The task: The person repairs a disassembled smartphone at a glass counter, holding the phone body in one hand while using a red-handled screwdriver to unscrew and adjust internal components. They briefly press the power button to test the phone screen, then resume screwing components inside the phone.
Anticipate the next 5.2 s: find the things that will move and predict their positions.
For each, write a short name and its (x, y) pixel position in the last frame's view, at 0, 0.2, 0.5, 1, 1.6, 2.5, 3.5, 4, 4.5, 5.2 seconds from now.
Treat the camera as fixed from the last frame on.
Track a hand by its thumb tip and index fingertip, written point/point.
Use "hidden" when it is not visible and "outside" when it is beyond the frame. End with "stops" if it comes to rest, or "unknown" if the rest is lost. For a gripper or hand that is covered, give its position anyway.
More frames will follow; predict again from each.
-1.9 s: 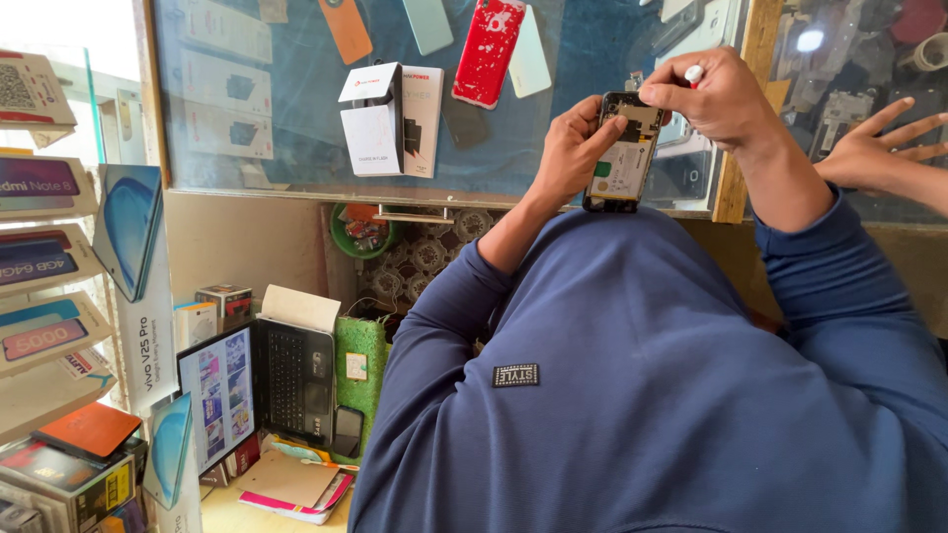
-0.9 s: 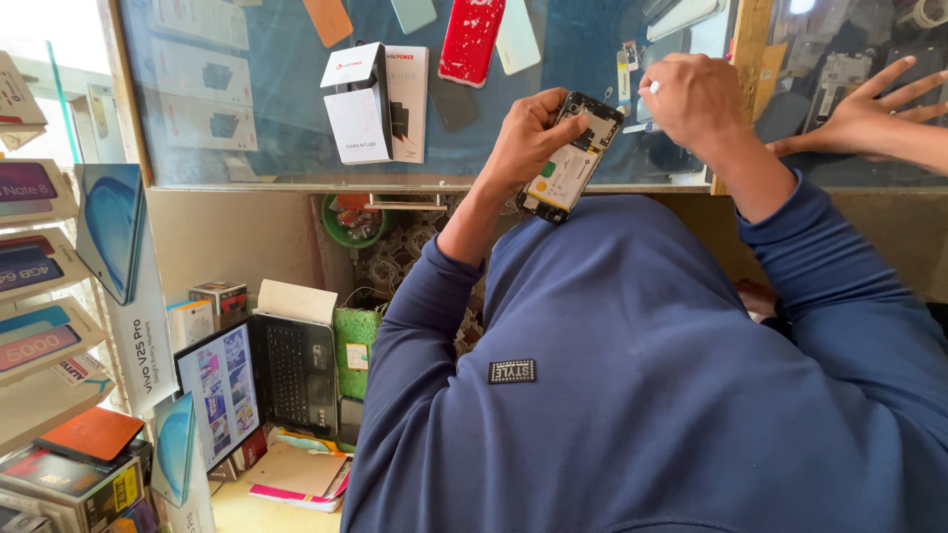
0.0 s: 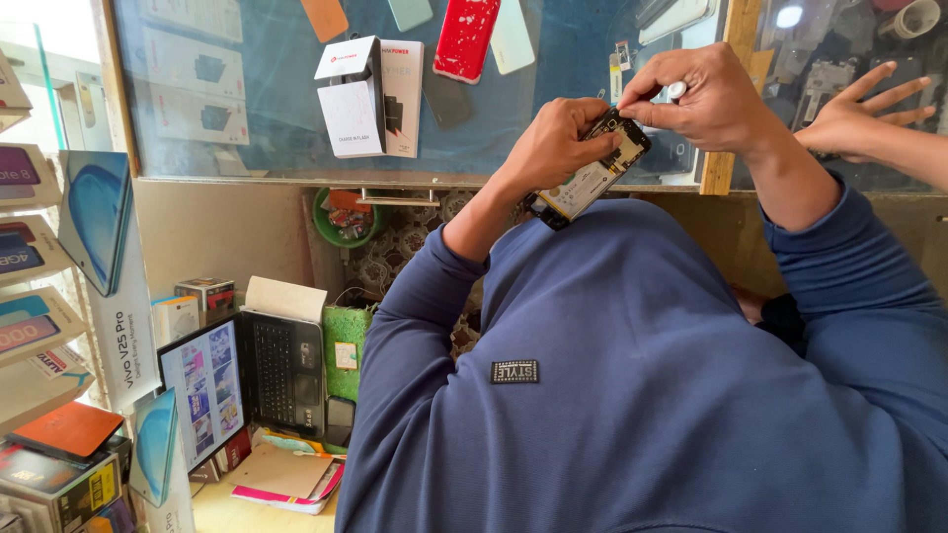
disassembled smartphone: (590, 170) (589, 171) (588, 170) (595, 162) (628, 137) (632, 133) (630, 135) stops
red-handled screwdriver: (671, 93) (670, 92) (666, 92) (669, 66) (659, 22) (655, 16) (669, 18) (662, 37) (654, 56) (673, 65)
left hand: (619, 138)/(609, 134) (619, 137)/(612, 131) (617, 135)/(608, 131) (623, 126)/(612, 121) (641, 88)/(630, 98) (644, 87)/(633, 93) (643, 89)/(640, 89) (639, 88)/(634, 93) (633, 87)/(633, 87) (635, 85)/(629, 93)
right hand: (626, 113)/(624, 100) (625, 110)/(624, 100) (626, 109)/(624, 97) (628, 95)/(631, 85) (636, 67)/(638, 52) (638, 63)/(636, 52) (632, 65)/(636, 52) (628, 66)/(632, 55) (622, 59)/(634, 49) (631, 67)/(649, 62)

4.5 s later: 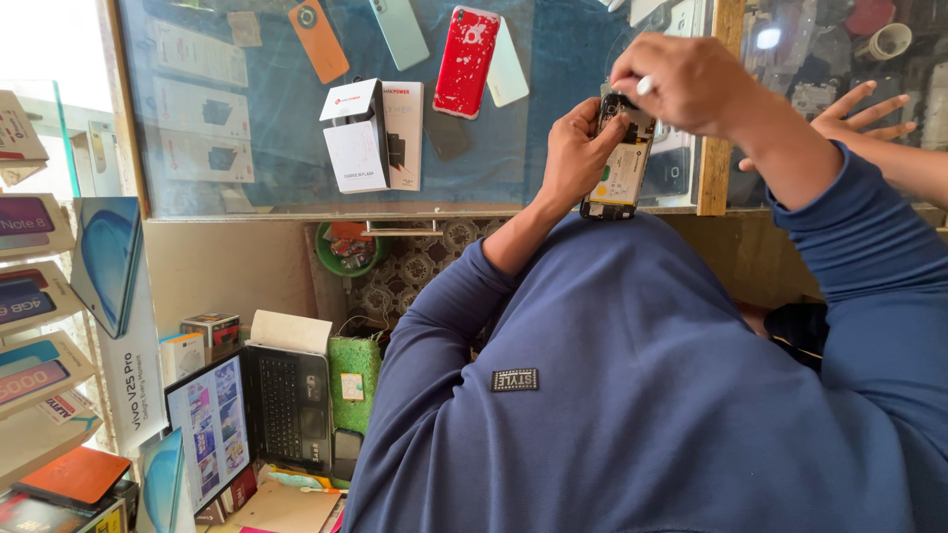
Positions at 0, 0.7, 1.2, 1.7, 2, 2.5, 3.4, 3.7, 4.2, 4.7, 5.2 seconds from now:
red-handled screwdriver: (644, 86) (664, 94) (672, 92) (705, 31) (704, 34) (654, 71) (623, 95) (622, 93) (620, 88) (618, 83) hidden
left hand: (626, 115)/(625, 114) (628, 114)/(622, 121) (630, 114)/(624, 116) (621, 123)/(614, 85) (620, 118)/(619, 88) (618, 118)/(618, 92) (617, 117)/(616, 90) (619, 117)/(616, 95) stops
right hand: (614, 90)/(625, 80) (623, 97)/(640, 92) (628, 97)/(634, 93) (669, 33)/(674, 35) (699, 42)/(689, 43) (640, 75)/(649, 55) (609, 100)/(610, 68) (606, 94)/(600, 67) (597, 105)/(607, 77) (612, 97)/(606, 76) (603, 93)/(592, 73)

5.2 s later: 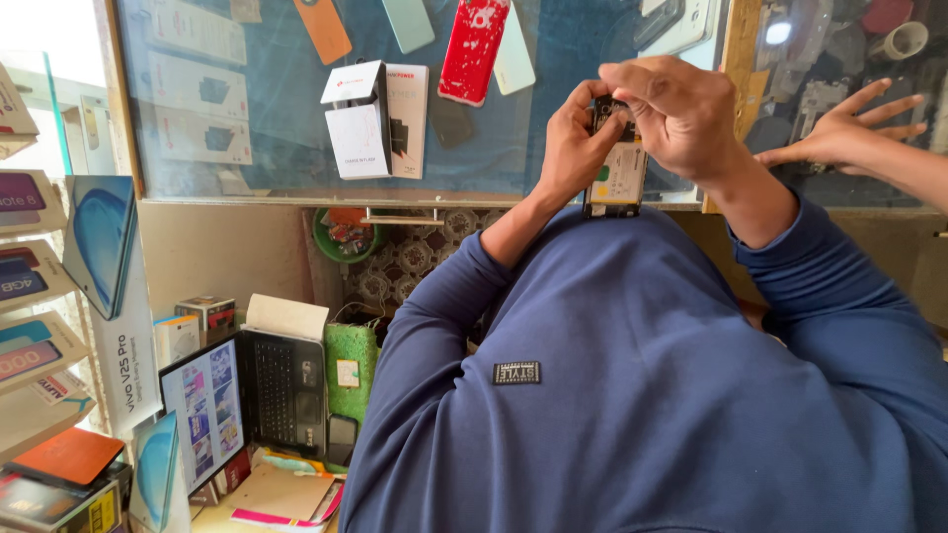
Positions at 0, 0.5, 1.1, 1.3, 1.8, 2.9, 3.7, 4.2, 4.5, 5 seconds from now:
disassembled smartphone: (616, 158) (617, 157) (619, 150) (622, 150) (621, 151) (574, 146) (582, 144) (591, 150) stops
red-handled screwdriver: hidden hidden (656, 56) (740, 11) (697, 78) (718, 68) (640, 35) (663, 71) (655, 88) (655, 88)
left hand: (623, 112)/(619, 91) (623, 109)/(621, 91) (624, 110)/(627, 81) (626, 112)/(623, 65) (625, 114)/(621, 73) (565, 108)/(557, 79) (576, 115)/(571, 79) (592, 104)/(593, 86) (598, 109)/(597, 94) (601, 111)/(600, 94)
right hand: (614, 84)/(604, 63) (607, 88)/(603, 59) (648, 57)/(659, 53) (724, 7)/(719, 14) (653, 83)/(647, 79) (721, 23)/(711, 30) (637, 28)/(646, 35) (629, 83)/(637, 80) (616, 98)/(628, 93) (614, 97)/(626, 92)

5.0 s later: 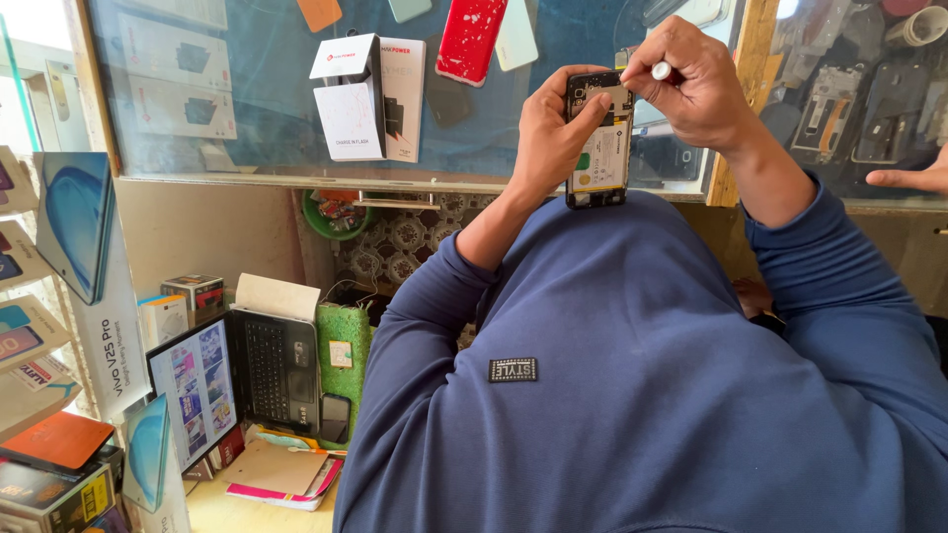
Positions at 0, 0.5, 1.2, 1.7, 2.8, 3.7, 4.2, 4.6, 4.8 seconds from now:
disassembled smartphone: (598, 141) (599, 140) (602, 137) (602, 139) (602, 140) (555, 101) (529, 79) (537, 111) (548, 119)
red-handled screwdriver: (665, 74) (672, 69) (678, 55) (673, 54) (691, 78) (737, 61) (692, 64) (598, 106) (585, 108)
left hand: (608, 96)/(607, 77) (610, 94)/(608, 77) (613, 90)/(614, 75) (613, 92)/(612, 77) (611, 94)/(612, 77) (616, 79)/(620, 49) (537, 26)/(530, 10) (533, 61)/(535, 49) (547, 71)/(545, 55)
right hand: (622, 81)/(635, 76) (625, 79)/(633, 74) (629, 70)/(631, 61) (623, 78)/(625, 64) (639, 95)/(633, 72) (700, 60)/(690, 64) (660, 71)/(655, 67) (582, 105)/(588, 102) (587, 105)/(592, 106)

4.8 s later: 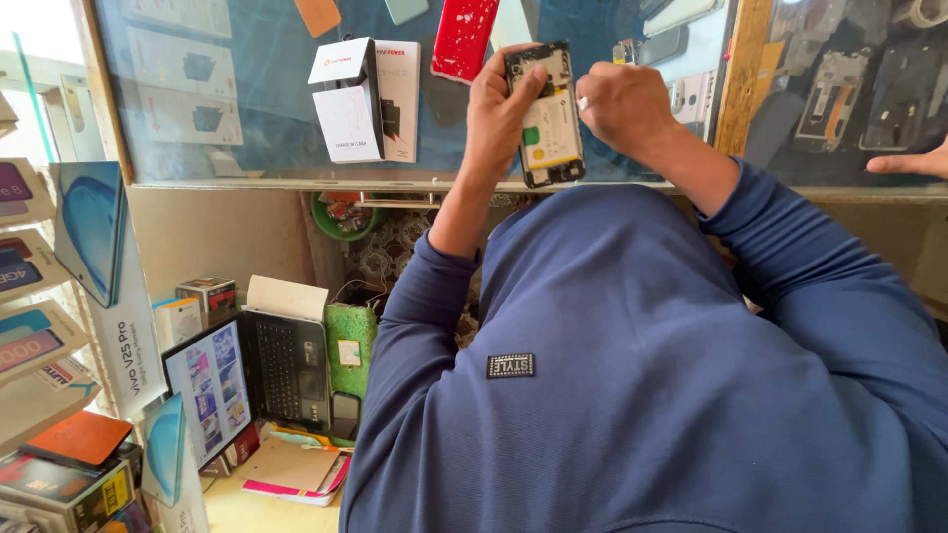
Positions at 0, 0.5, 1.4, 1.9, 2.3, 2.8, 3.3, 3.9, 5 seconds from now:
disassembled smartphone: (545, 116) (588, 132) (603, 141) stops
red-handled screwdriver: (584, 104) (689, 42) (673, 65) (723, 4) (709, 23) (706, 24) (688, 42) (702, 27) (685, 45)
left hand: (542, 68)/(540, 51) (590, 86)/(588, 66) (613, 93)/(612, 73) (615, 95)/(616, 71) stops
right hand: (586, 100)/(590, 101) (633, 49)/(642, 46) (631, 80)/(629, 70) (714, 21)/outside (696, 25)/outside (691, 26)/outside (675, 47)/(704, 18) (695, 25)/outside (661, 51)/(690, 19)

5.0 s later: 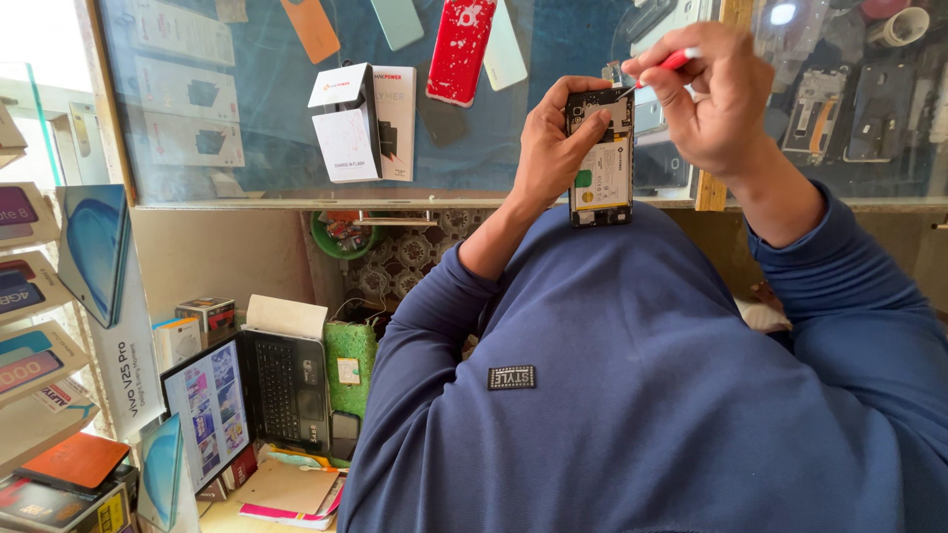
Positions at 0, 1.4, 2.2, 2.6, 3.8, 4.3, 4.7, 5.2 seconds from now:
disassembled smartphone: (600, 158) (609, 160) (629, 162) (634, 163) (639, 180) (639, 173) (607, 84) (580, 94)
red-handled screwdriver: (667, 65) hidden (677, 100) (695, 92) (732, 114) (700, 107) (703, 113) (668, 143)
left hand: (608, 111)/(608, 89) (622, 111)/(622, 92) (643, 114)/(646, 90) (648, 116)/(652, 92) (628, 156)/(644, 128) (641, 142)/(646, 135) (513, 82)/(585, 76) (616, 121)/(596, 83)
right hand: (644, 71)/(671, 41) (638, 82)/(641, 62) (664, 99)/(671, 76) (695, 92)/(712, 60) (684, 119)/(686, 128) (653, 135)/(655, 113) (649, 113)/(671, 103) (613, 145)/(643, 136)

